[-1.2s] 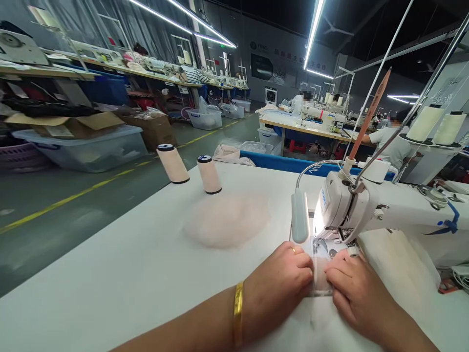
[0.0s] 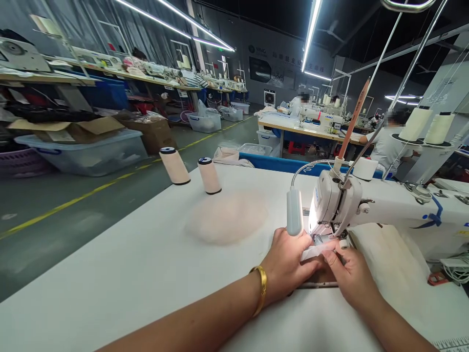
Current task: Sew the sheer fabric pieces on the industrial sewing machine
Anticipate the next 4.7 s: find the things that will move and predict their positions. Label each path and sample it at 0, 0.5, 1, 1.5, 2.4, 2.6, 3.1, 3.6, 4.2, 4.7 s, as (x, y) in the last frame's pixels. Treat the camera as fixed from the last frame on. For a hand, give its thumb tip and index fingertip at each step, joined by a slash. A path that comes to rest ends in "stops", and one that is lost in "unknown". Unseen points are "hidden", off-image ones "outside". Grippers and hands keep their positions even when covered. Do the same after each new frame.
sheer pale pink fabric piece: (318, 251) (317, 250) (311, 274) (312, 278) (314, 266) (314, 261) (311, 267) (310, 267) (311, 259) (311, 251)
left hand: (317, 259)/(308, 259) (305, 252)/(308, 253) (300, 268)/(308, 276) (301, 278)/(306, 292) (302, 265)/(306, 270) (301, 257)/(306, 266) (302, 259)/(307, 272) (297, 269)/(302, 282) (296, 264)/(302, 271) unknown
right hand: (326, 247)/(318, 255) (325, 251)/(313, 256) (319, 275)/(321, 288) (320, 283)/(321, 287) (321, 269)/(319, 275) (321, 271)/(316, 268) (319, 263)/(315, 275) (320, 267)/(321, 283) (324, 261)/(315, 268) (323, 257)/(314, 247)

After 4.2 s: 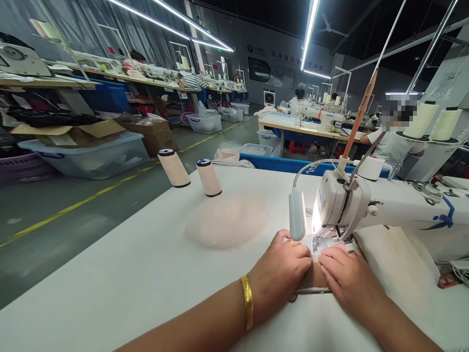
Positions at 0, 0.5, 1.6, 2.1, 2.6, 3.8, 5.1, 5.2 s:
sheer pale pink fabric piece: (316, 262) (315, 253) (285, 269) (293, 295) (312, 281) (316, 287) (336, 331) (343, 349)
right hand: (329, 264)/(320, 271) (327, 259)/(318, 249) (304, 312)/(286, 289) (297, 347)/(287, 337) unknown

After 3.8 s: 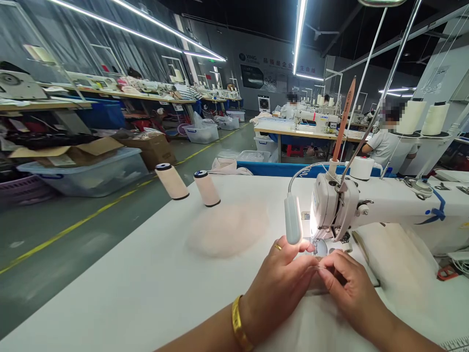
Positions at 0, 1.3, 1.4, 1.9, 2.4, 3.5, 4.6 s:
sheer pale pink fabric piece: (317, 288) (335, 329) (342, 346) outside (320, 303) (322, 286) (325, 281)
left hand: (305, 262)/(315, 269) (328, 310)/(340, 315) (333, 322)/(343, 327) outside (308, 271)/(310, 278) (311, 270)/(314, 275) (312, 269)/(314, 274)
right hand: (323, 267)/(322, 280) (347, 312)/(333, 320) (355, 324)/(341, 335) outside (327, 270)/(329, 277) (332, 262)/(319, 259) (335, 258)/(319, 249)

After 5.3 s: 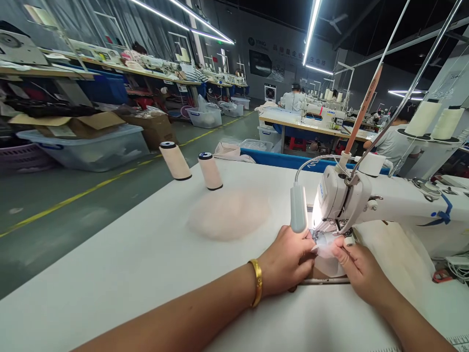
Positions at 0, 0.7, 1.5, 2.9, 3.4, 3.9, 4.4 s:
sheer pale pink fabric piece: (324, 254) (316, 269) (315, 265) (313, 269) (316, 265) (316, 265) (315, 255)
left hand: (309, 258)/(308, 263) (306, 267)/(312, 278) unknown
right hand: (336, 247)/(336, 261) (320, 290)/(328, 287) (321, 277)/(317, 272) (321, 273)/(317, 273) (328, 269)/(326, 280) (326, 266)/(320, 274) (325, 256)/(316, 255)

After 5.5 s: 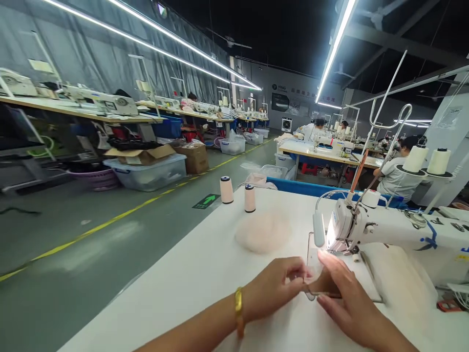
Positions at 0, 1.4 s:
sheer pale pink fabric piece: (314, 269) (249, 259)
left hand: (301, 280)/(304, 284) (235, 233)/(229, 243)
right hand: (321, 295)/(317, 262) (275, 232)/(284, 243)

